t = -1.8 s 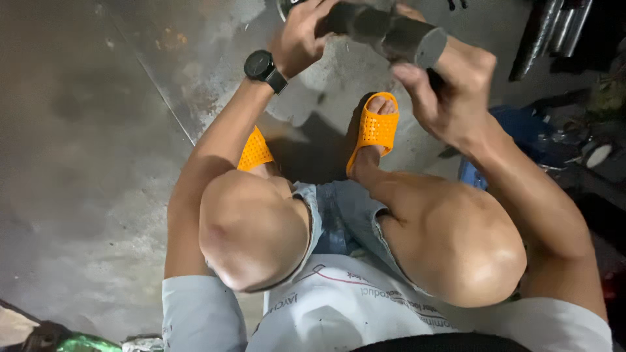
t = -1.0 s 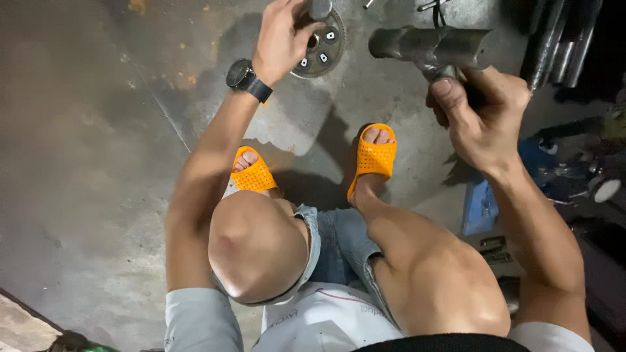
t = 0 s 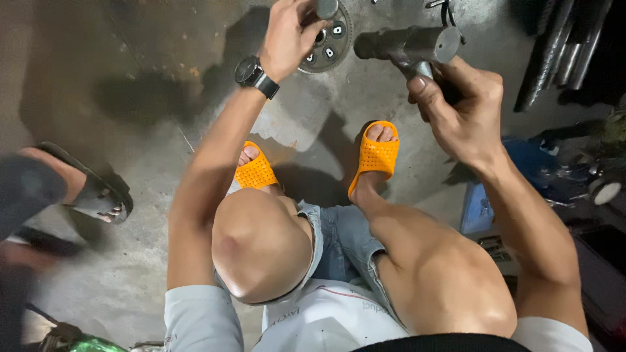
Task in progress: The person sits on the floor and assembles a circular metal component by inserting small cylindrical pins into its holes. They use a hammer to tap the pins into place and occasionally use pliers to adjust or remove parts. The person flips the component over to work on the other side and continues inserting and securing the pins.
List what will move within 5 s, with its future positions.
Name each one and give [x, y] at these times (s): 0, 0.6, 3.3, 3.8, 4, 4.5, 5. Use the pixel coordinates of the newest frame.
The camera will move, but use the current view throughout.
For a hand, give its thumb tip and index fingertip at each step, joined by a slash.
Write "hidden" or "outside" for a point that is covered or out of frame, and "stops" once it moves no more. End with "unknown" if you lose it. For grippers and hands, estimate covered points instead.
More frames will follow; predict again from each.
T-shaped steel hammer: [417, 61] [367, 49] [473, 83] stops
thick steel punch: [324, 11] hidden [517, 25] stops
dark cloth rag: hidden hidden hidden outside outside [332, 6] [343, 94]
left hand: [330, 19]/[307, 23] [314, 35]/[332, 3] [206, 122]/[211, 117] outside unknown
right hand: [415, 78]/[412, 72] [372, 74]/[385, 57] unknown

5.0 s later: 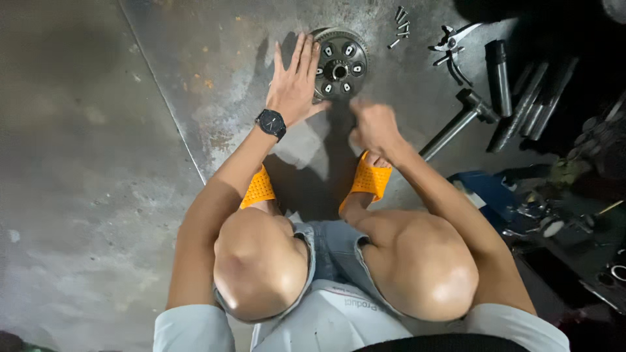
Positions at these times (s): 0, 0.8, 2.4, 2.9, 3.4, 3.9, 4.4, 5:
dark cloth rag: [354, 122] [346, 121] hidden outside hidden hidden hidden hidden
round metal plate with six holes: hidden hidden hidden hidden outside [432, 64] [343, 79] [342, 71]
left hand: [334, 106]/[316, 42] [333, 99]/[310, 49] [267, 133]/[251, 108] [266, 134]/[261, 115] [264, 132]/[258, 113] [365, 86]/[371, 60] [326, 74]/[318, 76] [324, 66]/[306, 67]
right hand: [363, 126]/[356, 104] [352, 113]/[350, 108] unknown

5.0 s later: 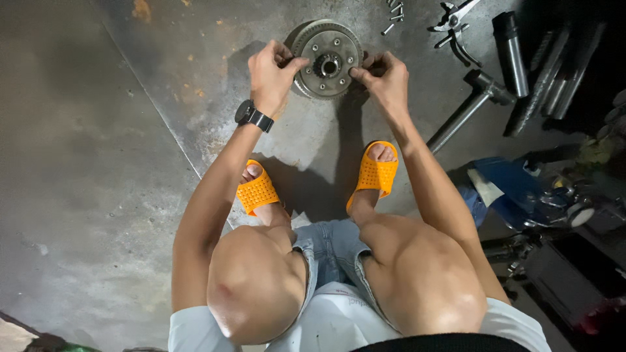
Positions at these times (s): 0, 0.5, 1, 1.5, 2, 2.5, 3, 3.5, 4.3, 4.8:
T-shaped steel hammer: [473, 102] [473, 102] [473, 102] [473, 102] [473, 102] [473, 102] [473, 102] [473, 102] [365, 71] [355, 76]
small steel rivet pin: [387, 29] [384, 33] [357, 44] [341, 44] stops
left hand: [308, 60]/[289, 63] [315, 71]/[290, 46] [338, 92]/[307, 39] [337, 91]/[306, 40] [335, 99]/[305, 42] [336, 99]/[306, 44] [333, 101]/[307, 44] [340, 97]/[310, 39] [328, 95]/[305, 43] [328, 97]/[307, 43]
right hand: [351, 71]/[367, 69] [399, 48]/[387, 26] [361, 51]/[360, 49] [346, 47]/[341, 44] [341, 42]/[337, 41] [336, 46]/[338, 45] [336, 46]/[331, 43] [471, 89]/[496, 85] [368, 89]/[376, 60] [363, 89]/[368, 60]

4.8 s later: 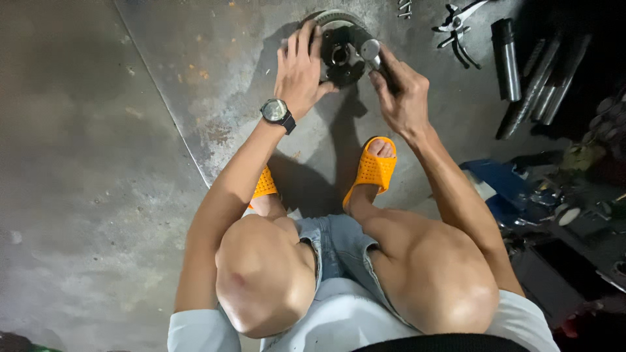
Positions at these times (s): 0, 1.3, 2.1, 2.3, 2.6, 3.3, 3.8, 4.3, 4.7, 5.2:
T-shaped steel hammer: [372, 57] [374, 55] [427, 88] [424, 91] [424, 91] [424, 91] [418, 93] [417, 104] [355, 111] [351, 111]
small steel rivet pin: hidden hidden [410, 11] [410, 11] [406, 1] [333, 127] [327, 77] [330, 78] hidden hidden
left hand: [335, 86]/[320, 27] [337, 87]/[318, 24] [338, 88]/[320, 27] [336, 88]/[319, 28] [333, 90]/[314, 47] [330, 126]/[335, 123] [325, 78]/[328, 70] [324, 76]/[334, 56] [313, 76]/[331, 51] [315, 80]/[332, 51]
right hand: [376, 73]/[383, 44] [376, 70]/[382, 42] [422, 106]/[433, 88] [424, 61]/[428, 52] [407, 15]/[413, 12] [330, 133]/[340, 121] [411, 111]/[431, 99] [405, 119]/[406, 109] [356, 118]/[364, 97] [356, 119]/[363, 97]

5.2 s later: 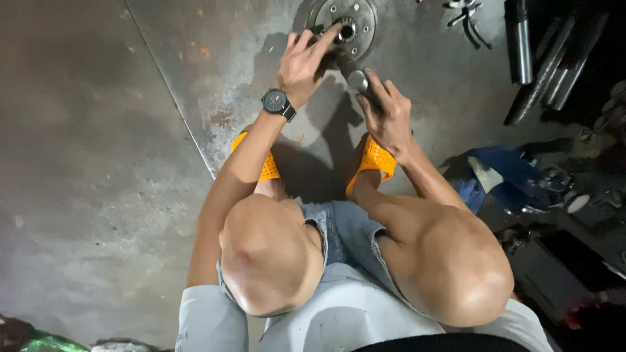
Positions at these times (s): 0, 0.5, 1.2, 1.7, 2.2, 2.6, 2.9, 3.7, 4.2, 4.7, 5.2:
T-shaped steel hammer: [358, 80] [365, 78] [352, 72] [392, 81] [443, 68] [443, 68] [443, 68] [443, 68] [420, 72] [399, 34] [389, 47]
small steel rivet pin: outside outside outside outside outside [384, 23] [370, 24] stops
left hand: [320, 58]/[338, 25] [318, 62]/[335, 26] [293, 57]/[322, 28] [296, 56]/[319, 32] [299, 70]/[307, 58] [312, 61]/[312, 36] [318, 69]/[312, 28] [323, 65]/[322, 28] [339, 73]/[327, 12] stops
right hand: [362, 96]/[369, 72] [365, 94]/[374, 72] [358, 88]/[362, 61] [393, 99]/[401, 78] [429, 14]/outside [388, 30]/[386, 25] [375, 23]/[375, 22] [378, 35]/[381, 14] [428, 99]/[438, 94] [399, 68]/[407, 34] [395, 77]/[403, 44]

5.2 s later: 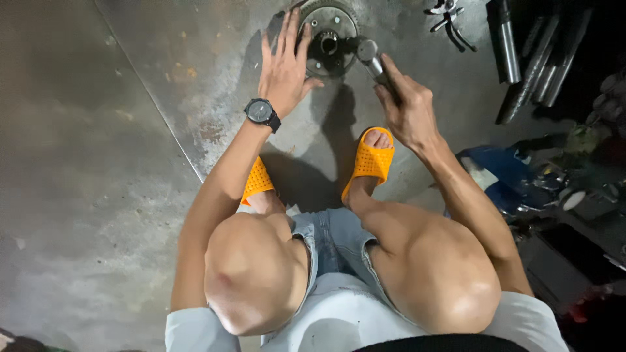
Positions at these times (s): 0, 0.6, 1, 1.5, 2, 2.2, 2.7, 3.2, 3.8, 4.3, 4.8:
T-shaped steel hammer: [371, 59] [417, 52] [417, 52] [417, 52] [417, 52] [417, 52] [395, 77] [376, 88] [373, 90] [370, 83] [362, 80]
small steel rivet pin: hidden outside outside [340, 63] [338, 60] [337, 60] [337, 60] [337, 60] [337, 60] [337, 60] hidden
right hand: [381, 86]/[386, 54] [418, 50]/[425, 42] outside [342, 66]/[344, 64] [339, 60]/[340, 60] [364, 62]/[376, 42] [400, 102]/[405, 77] [376, 105]/[384, 85] [373, 108]/[379, 93] [373, 104]/[378, 86] [369, 104]/[374, 84]

